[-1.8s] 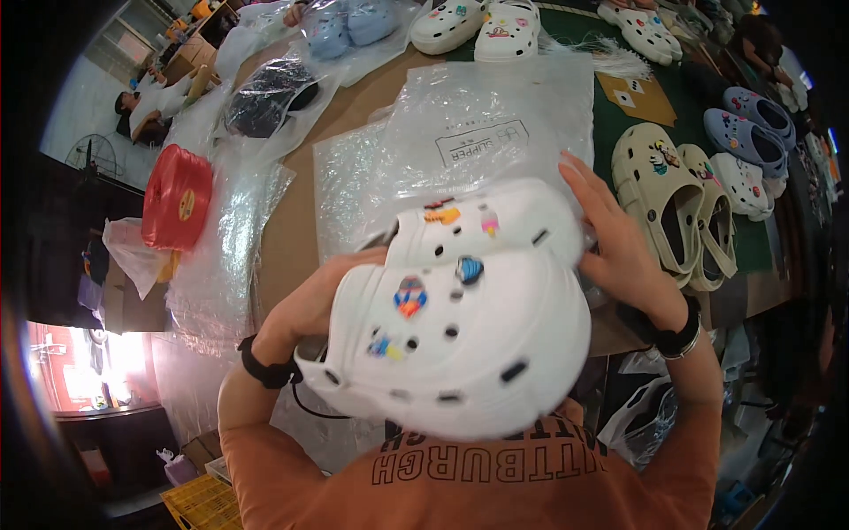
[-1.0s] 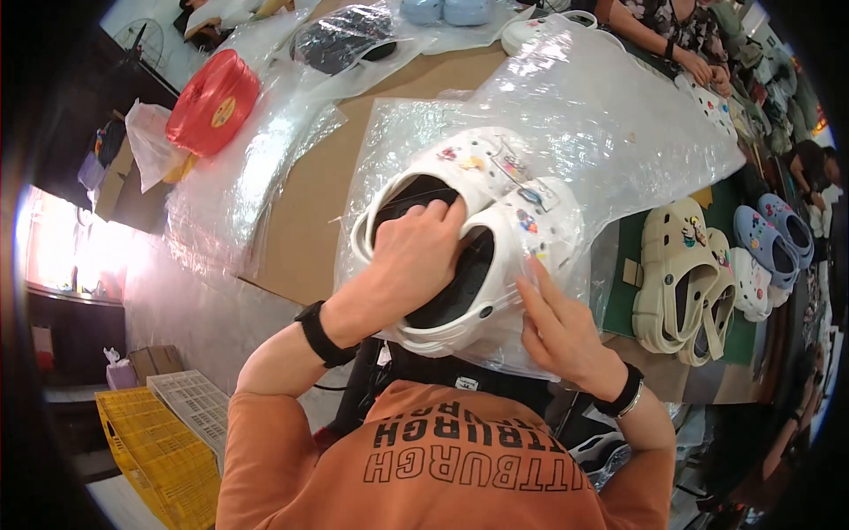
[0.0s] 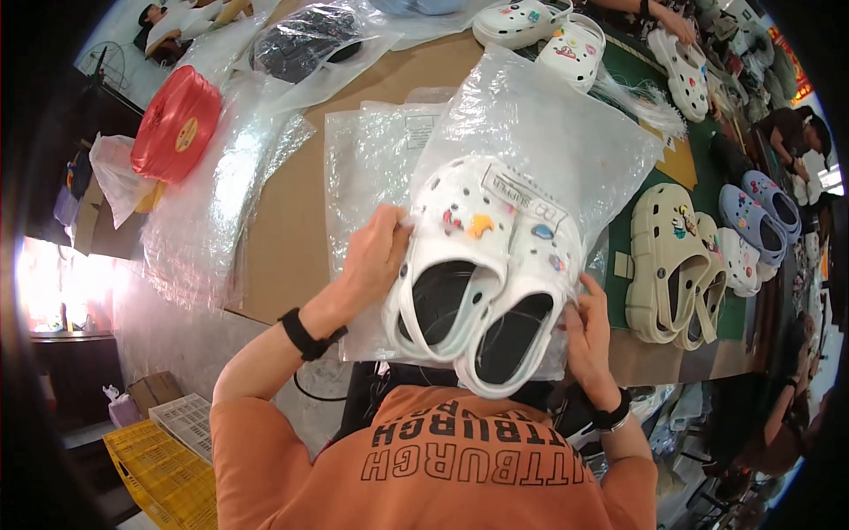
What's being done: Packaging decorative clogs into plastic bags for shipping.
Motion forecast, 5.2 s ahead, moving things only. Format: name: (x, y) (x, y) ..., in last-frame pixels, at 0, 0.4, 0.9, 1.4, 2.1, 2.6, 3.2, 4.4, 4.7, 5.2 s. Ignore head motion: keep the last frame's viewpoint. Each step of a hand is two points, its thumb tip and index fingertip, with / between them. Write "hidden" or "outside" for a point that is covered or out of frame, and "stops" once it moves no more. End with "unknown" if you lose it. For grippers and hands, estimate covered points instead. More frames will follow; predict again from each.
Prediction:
pair of white clogs with charms: (491, 272) (484, 296) (475, 292) (486, 295) (574, 133) (526, 120) (483, 39) (449, 142) (444, 138) (459, 139)
clear plastic bag with printed logo: (531, 172) (504, 183) (499, 192) (506, 196) (573, 141) (539, 121) (468, 54) (450, 168) (452, 166) (456, 156)
left hand: (405, 230)/(401, 223) (388, 305)/(385, 296) (380, 304)/(378, 313) (370, 251)/(372, 248) (310, 39)/(322, 36) (398, 30)/outside outside (397, 211)/(371, 150) (409, 238)/(400, 159) (417, 232)/(445, 216)
right hand: (568, 313)/(569, 303) (570, 339)/(564, 337) (546, 347)/(553, 340) (592, 299)/(598, 293) (751, 139)/(745, 102) (704, 30)/(682, 0) (692, 69)/(676, 49) (508, 259)/(515, 224) (505, 260)/(506, 239) (464, 259)/(459, 257)

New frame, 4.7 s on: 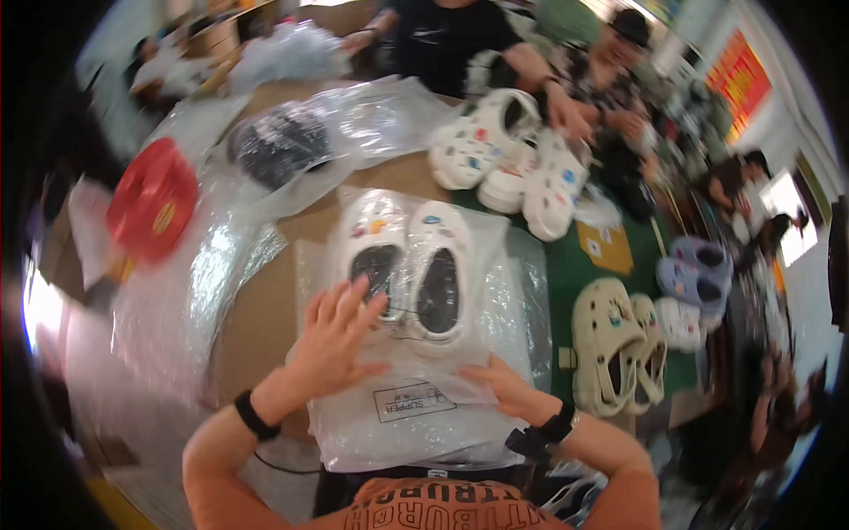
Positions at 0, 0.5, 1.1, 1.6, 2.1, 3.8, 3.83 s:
pair of white clogs with charms: (405, 265) (418, 267) (418, 274) (434, 274) (731, 336) hidden hidden
clear plastic bag with printed logo: (411, 291) (416, 283) (413, 288) (423, 284) (701, 362) hidden hidden
clear plastic bag with printed logo: (418, 404) (418, 404) (418, 404) (418, 404) (418, 404) (423, 338) (424, 339)
left hand: (378, 358)/(369, 291) (384, 352)/(409, 338) (372, 348)/(389, 333) (376, 338)/(386, 328) (433, 432)/(463, 438) (455, 444)/(478, 411) (450, 448)/(473, 412)
right hand: (461, 369)/(460, 349) (425, 372)/(420, 370) (408, 337)/(391, 341) (394, 313)/(369, 311) (718, 404)/(675, 379) (653, 399)/(655, 385) (636, 401)/(640, 386)

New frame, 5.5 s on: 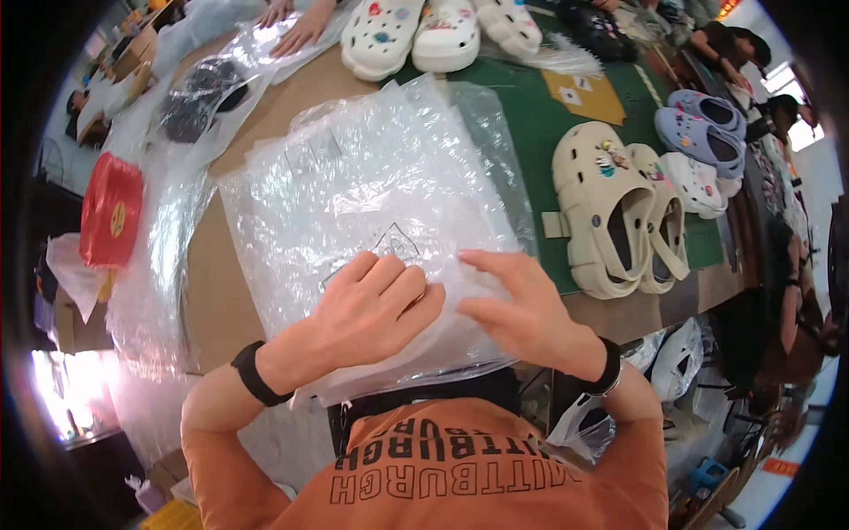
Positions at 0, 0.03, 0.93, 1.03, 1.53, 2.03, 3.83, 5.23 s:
pair of beige clogs with charms: (618, 209) (618, 209) (618, 209) (618, 209) (619, 204) (676, 203) (312, 330) (343, 272)
clear plastic bag with printed logo: (378, 232) (384, 231) (419, 194) (419, 176) (395, 215) (381, 184) (264, 133) (369, 120)
left hand: (419, 307)/(432, 297) (421, 305)/(434, 295) (641, 262)/(649, 232) (652, 246)/(648, 204) (649, 207)/(642, 181) (673, 148)/(667, 109) (228, 393)/(201, 306) (316, 262)/(295, 224)
right hand: (488, 312)/(469, 299) (491, 313)/(470, 299) (490, 330)/(479, 308) (487, 334)/(477, 316) (487, 340)/(476, 318) (505, 313)/(485, 287) (388, 203)/(353, 131) (442, 285)/(374, 259)

